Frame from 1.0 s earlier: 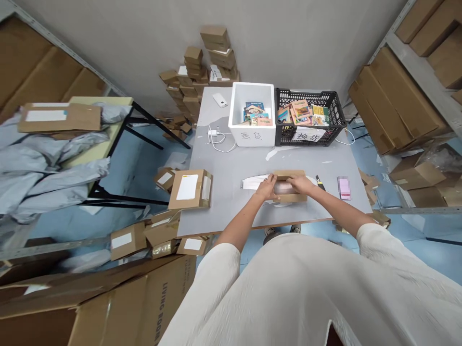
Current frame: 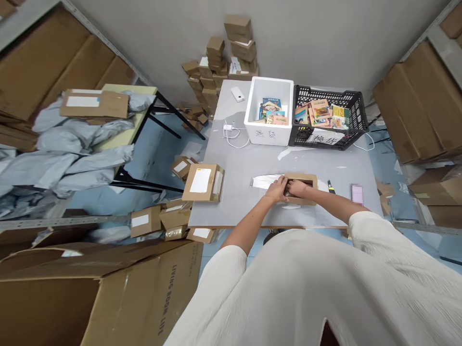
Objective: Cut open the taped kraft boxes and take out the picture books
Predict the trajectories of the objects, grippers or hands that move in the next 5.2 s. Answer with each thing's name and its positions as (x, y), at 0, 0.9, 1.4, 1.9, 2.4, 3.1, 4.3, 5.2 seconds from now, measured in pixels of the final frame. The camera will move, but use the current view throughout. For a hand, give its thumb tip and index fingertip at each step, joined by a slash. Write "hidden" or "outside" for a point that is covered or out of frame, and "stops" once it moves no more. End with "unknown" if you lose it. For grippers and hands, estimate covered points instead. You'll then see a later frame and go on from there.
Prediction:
kraft cardboard box: (300, 188) (296, 186) (296, 185) (298, 181) (272, 159) (264, 161) stops
small pink picture book: hidden (329, 183) (324, 186) (329, 189) (329, 189) (329, 189) (323, 186) (311, 193)
white foam wrapping sheet: hidden (330, 182) (325, 186) (333, 188) (333, 188) (333, 188) (330, 185) (317, 191)
left hand: (288, 202)/(289, 177) (285, 199)/(286, 176) (285, 197)/(286, 177) (288, 191)/(291, 192) (263, 172)/(268, 173) (268, 174)/(276, 168) (319, 204)/(318, 195) (303, 195)/(303, 188)
right hand: (293, 192)/(289, 193) (327, 186)/(329, 187) (323, 195)/(322, 193) (311, 195)/(309, 185) (287, 177)/(285, 168) (306, 183)/(305, 176) (327, 190)/(324, 185) (319, 195)/(316, 192)

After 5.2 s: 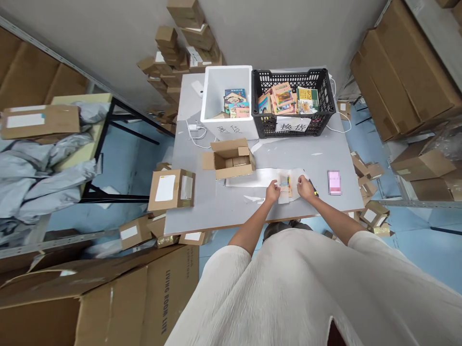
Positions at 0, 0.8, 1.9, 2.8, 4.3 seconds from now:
small pink picture book: (285, 186) (284, 185) (304, 183) (312, 184) (276, 182)
white foam wrapping sheet: (289, 185) (285, 185) (296, 183) (299, 183) (233, 158)
left hand: (280, 189)/(280, 182) (278, 201)/(282, 193) (284, 188)/(287, 187) (297, 188)/(300, 186) (243, 165)/(247, 159)
right hand: (295, 188)/(293, 185) (287, 188)/(290, 187) (310, 186)/(309, 184) (316, 185)/(315, 183) (285, 181)/(284, 179)

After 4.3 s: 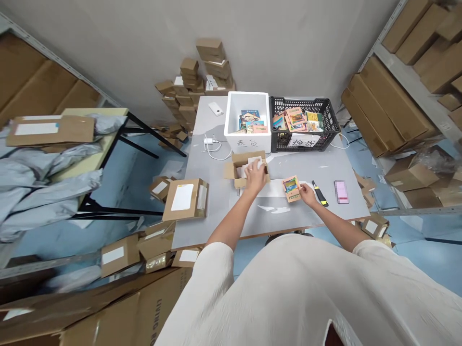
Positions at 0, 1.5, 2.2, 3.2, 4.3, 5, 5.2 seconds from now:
small pink picture book: (292, 189) (298, 185) (295, 189) (288, 185) (290, 132) hidden hidden
left hand: (263, 173)/(265, 168) (298, 187)/(298, 192) (290, 189)/(289, 189) (286, 182)/(282, 185) (286, 143)/(285, 135) (265, 162)/(266, 155) (246, 172)/(244, 165)
right hand: (299, 189)/(297, 188) (300, 195)/(297, 192) (304, 191)/(301, 191) (297, 192)/(297, 192) (294, 135)/(294, 135) (280, 159)/(279, 158) (274, 172)/(274, 170)

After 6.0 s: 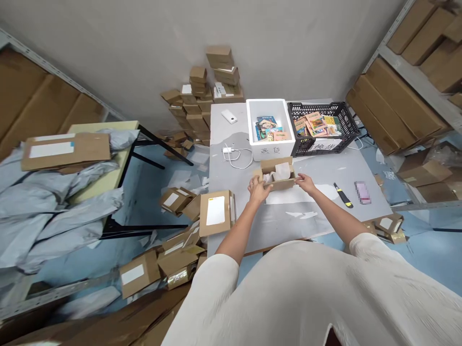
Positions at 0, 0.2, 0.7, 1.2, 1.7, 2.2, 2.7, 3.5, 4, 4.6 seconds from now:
kraft cardboard box: (278, 175) (278, 177) (292, 174) (352, 178) (415, 197) hidden hidden hidden hidden hidden
white foam wrapping sheet: (280, 173) (281, 173) (293, 172) (361, 176) (435, 195) hidden hidden hidden hidden hidden
taped kraft box with white labels: (217, 212) (217, 212) (217, 212) (217, 212) (217, 212) (217, 212) (217, 212) (219, 211) (228, 208) (285, 190)
left hand: (270, 185)/(266, 182) (263, 182)/(256, 175) (277, 182)/(275, 179) (338, 183)/(336, 177) (393, 189)/(396, 174) (355, 189)/(359, 179) (319, 192)/(321, 182) (223, 217)/(221, 205) unknown
right hand: (294, 181)/(295, 174) (293, 180)/(293, 179) (309, 182)/(307, 178) (367, 190)/(365, 186) (420, 213)/(424, 209) (384, 205)/(381, 203) (343, 197)/(340, 194) (251, 213)/(248, 211) (239, 221)/(236, 204) (295, 202)/(294, 189)

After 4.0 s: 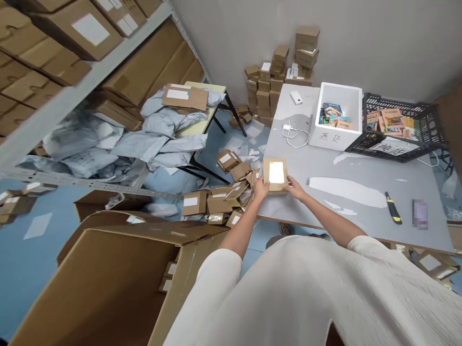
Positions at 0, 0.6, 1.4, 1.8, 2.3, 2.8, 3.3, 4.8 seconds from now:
taped kraft box with white labels: (276, 175) (330, 178) (349, 188) (350, 189) (349, 192) (354, 188) (353, 189) (351, 194)
right hand: (283, 188)/(283, 174) (339, 192)/(340, 180) (366, 203)/(366, 195) (366, 204)/(368, 199) (369, 194)/(370, 186) (378, 186)/(378, 181) (376, 193)/(373, 194) (371, 196)/(371, 190)

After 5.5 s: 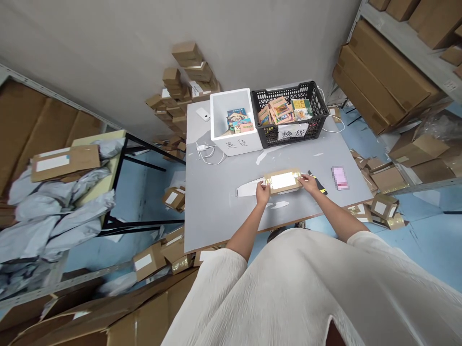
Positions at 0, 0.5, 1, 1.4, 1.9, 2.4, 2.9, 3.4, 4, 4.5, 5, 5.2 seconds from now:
taped kraft box with white labels: (283, 182) (280, 181) (271, 177) (285, 175) (268, 175) (271, 181) (285, 183) (284, 183) (284, 183) (283, 183) stops
black and yellow utility knife: (319, 185) (319, 185) (319, 185) (319, 185) (319, 185) (319, 185) (313, 180) (314, 180) (320, 181) (287, 177) (283, 181) (283, 181)
left hand: (268, 183)/(264, 180) (266, 182)/(261, 176) (265, 183)/(258, 172) (276, 182)/(277, 173) (281, 180)/(273, 168) (262, 189)/(253, 181) (275, 192)/(276, 185) (279, 200)/(282, 188) stops
right hand: (298, 177)/(298, 177) (297, 173)/(294, 176) (276, 178)/(280, 168) (295, 175)/(296, 169) (286, 172)/(283, 174) (286, 181)/(286, 179) (309, 184)/(306, 181) (316, 188)/(318, 183) (318, 179)/(318, 180) (291, 180)/(287, 177) (285, 184)/(284, 183) (284, 184)/(284, 184)

